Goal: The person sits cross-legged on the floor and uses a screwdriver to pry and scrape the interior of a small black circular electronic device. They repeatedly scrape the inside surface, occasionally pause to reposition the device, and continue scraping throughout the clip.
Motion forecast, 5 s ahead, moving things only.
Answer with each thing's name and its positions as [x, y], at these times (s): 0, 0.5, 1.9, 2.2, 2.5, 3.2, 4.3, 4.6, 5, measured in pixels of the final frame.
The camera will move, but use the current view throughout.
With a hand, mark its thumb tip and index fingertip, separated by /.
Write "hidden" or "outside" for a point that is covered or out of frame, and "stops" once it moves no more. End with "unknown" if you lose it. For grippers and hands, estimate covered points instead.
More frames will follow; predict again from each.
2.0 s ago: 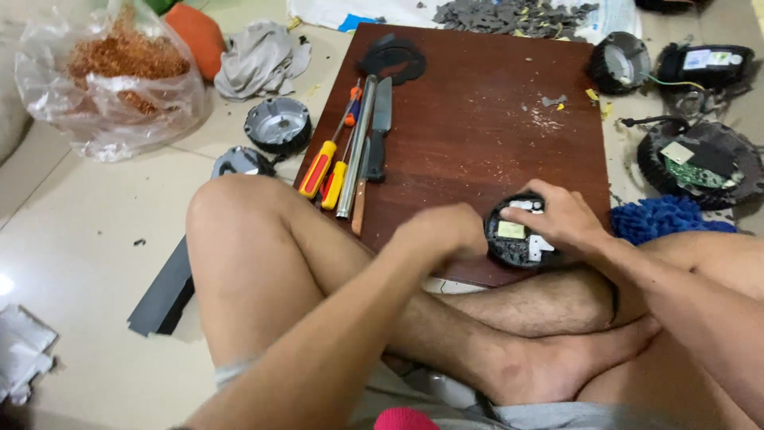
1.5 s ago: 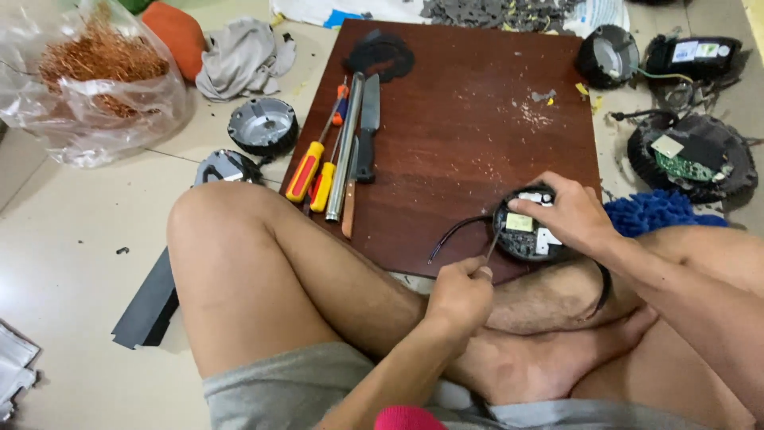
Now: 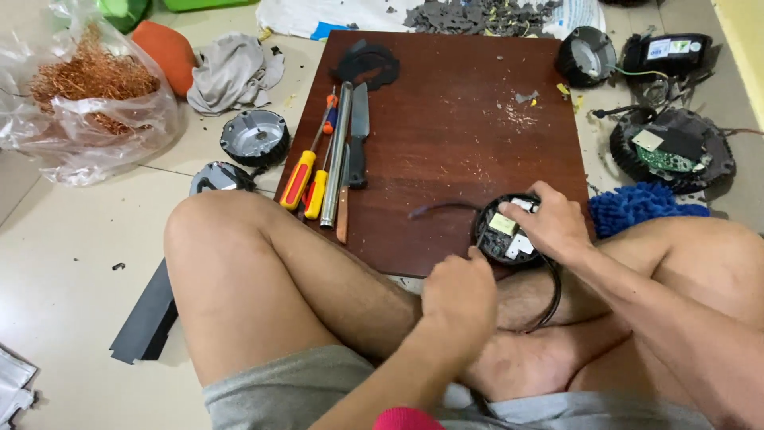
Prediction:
round black electronic device with cables: [510, 232] [510, 223] [504, 229] [505, 230] [505, 232] [509, 233] [506, 172] [518, 168] [540, 180]
blue-handled flat screwdriver: [474, 253] [466, 245] hidden [458, 237] [461, 235] [459, 241] [431, 239] [435, 243] [441, 241]
left hand: [475, 281]/[468, 253] [462, 277]/[461, 242] [455, 271]/[457, 276] [449, 258]/[445, 259] [447, 258]/[446, 255] [444, 269]/[450, 248] [430, 231]/[429, 226] [438, 236]/[432, 225] [444, 242]/[442, 227]
right hand: [501, 204]/[522, 196] [502, 195]/[523, 189] [495, 207]/[514, 202] [497, 206]/[517, 206] [494, 210]/[513, 210] [493, 209]/[513, 210] [513, 188]/[524, 157] [528, 165]/[554, 156] [547, 181]/[571, 168]

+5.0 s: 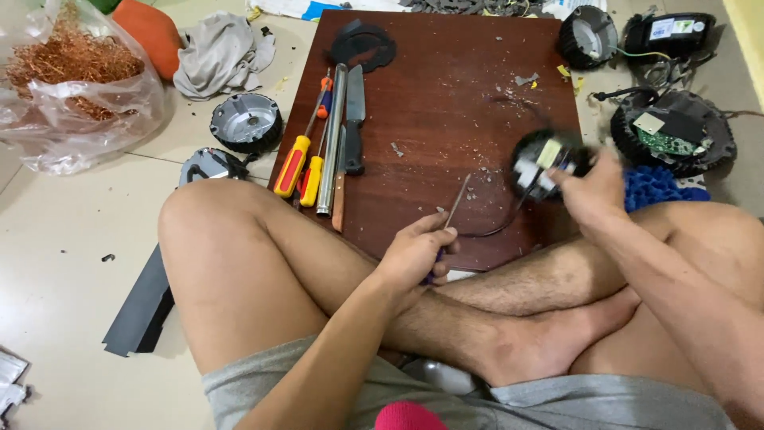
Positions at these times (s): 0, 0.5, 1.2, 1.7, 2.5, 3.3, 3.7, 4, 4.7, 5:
round black electronic device with cables: [547, 166] [553, 143] [517, 186] [511, 189] [506, 197] [488, 198] [494, 198] [498, 193] [498, 208] [500, 207]
blue-handled flat screwdriver: [445, 229] [441, 230] [455, 244] [446, 228] [442, 225] [414, 220] [445, 223] [464, 224] [454, 232] [457, 239]
left hand: [449, 231]/[447, 215] [444, 233]/[447, 214] [455, 257]/[457, 244] [436, 248]/[442, 242] [437, 234]/[444, 232] [411, 230]/[417, 230] [461, 225]/[457, 238] [466, 254]/[455, 229] [449, 248]/[438, 249] [454, 254]/[453, 246]
right hand: [554, 167]/[579, 153] [559, 166]/[577, 136] [518, 187]/[543, 169] [523, 191]/[547, 171] [512, 192]/[515, 163] [481, 207]/[475, 163] [479, 205]/[479, 166] [490, 197]/[507, 165] [489, 212]/[506, 181] [489, 208]/[511, 182]

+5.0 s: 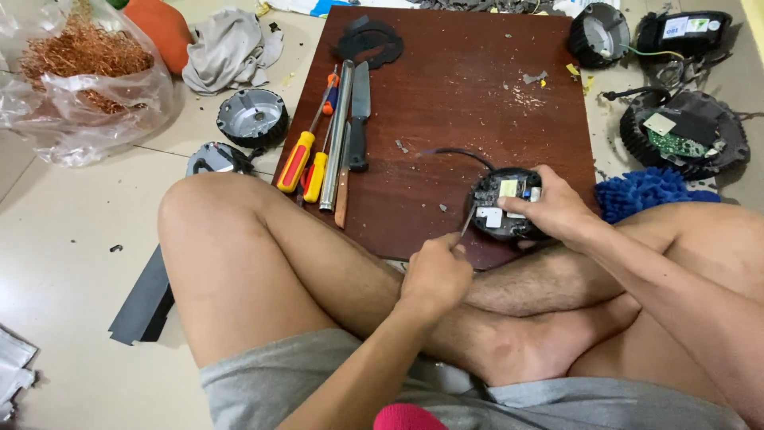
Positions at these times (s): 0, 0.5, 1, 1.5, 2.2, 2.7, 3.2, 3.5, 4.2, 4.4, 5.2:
round black electronic device with cables: [506, 204] [502, 210] [494, 212] [498, 214] [497, 209] [497, 208] [506, 196] [510, 191] stops
blue-handled flat screwdriver: [461, 236] [431, 221] [398, 225] [440, 224] [435, 237] [457, 230] [478, 223] [490, 219] [493, 224] [509, 229] [465, 222]
left hand: [457, 251]/[456, 243] [421, 228]/[432, 228] [400, 219]/[408, 215] [425, 237]/[423, 246] [426, 251]/[441, 245] [457, 242]/[450, 242] [487, 244]/[487, 252] [494, 238]/[496, 233] [502, 249]/[498, 239] [513, 241]/[512, 226] [465, 237]/[468, 230]
right hand: [494, 205]/[518, 179] [488, 212]/[500, 172] [483, 217]/[487, 173] [481, 220]/[486, 178] [493, 215]/[501, 167] [489, 215]/[496, 167] [504, 200]/[520, 158] [504, 194]/[531, 166] [508, 199]/[534, 160] [515, 193]/[545, 157] [513, 194]/[538, 157]

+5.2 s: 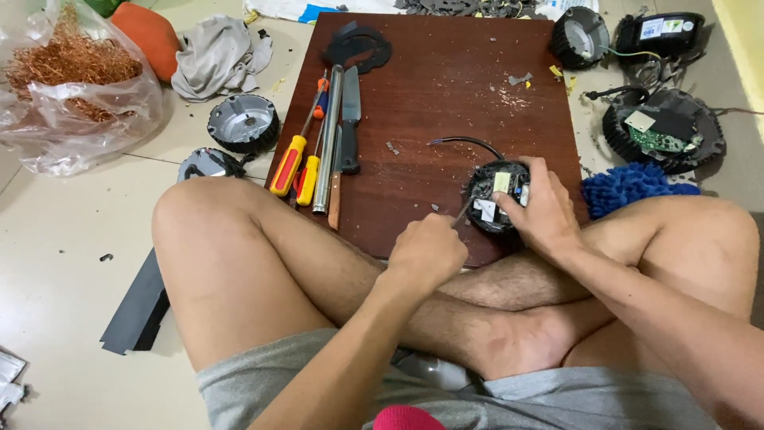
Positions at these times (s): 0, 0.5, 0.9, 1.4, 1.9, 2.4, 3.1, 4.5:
round black electronic device with cables: [499, 196] [508, 196] [505, 189] [496, 193] [517, 179] [514, 167] [502, 173] [515, 184]
blue-handled flat screwdriver: [454, 225] [459, 226] [437, 213] [421, 226] [400, 213] [423, 215] [421, 210] [425, 217]
left hand: [454, 238]/[457, 232] [457, 240]/[463, 227] [432, 220]/[440, 209] [416, 231]/[426, 221] [408, 222]/[407, 209] [419, 235]/[404, 222] [413, 237]/[404, 220] [330, 187]/[310, 190]
right hand: [498, 197]/[521, 161] [505, 193]/[534, 172] [499, 189]/[526, 158] [493, 197]/[509, 154] [519, 168]/[554, 172] [520, 162]/[536, 133] [500, 145]/[492, 119] [542, 168]/[545, 178]

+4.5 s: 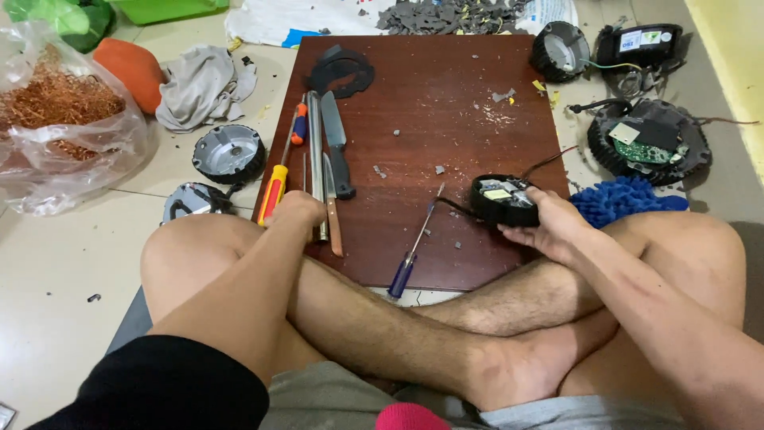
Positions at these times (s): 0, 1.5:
round black electronic device with cables: [504, 201] [484, 215]
smaller yellow-and-red screwdriver: [303, 197] [457, 263]
left hand: [320, 208]/[300, 212] [462, 267]/[463, 269]
right hand: [530, 185]/[535, 192] [510, 204]/[503, 195]

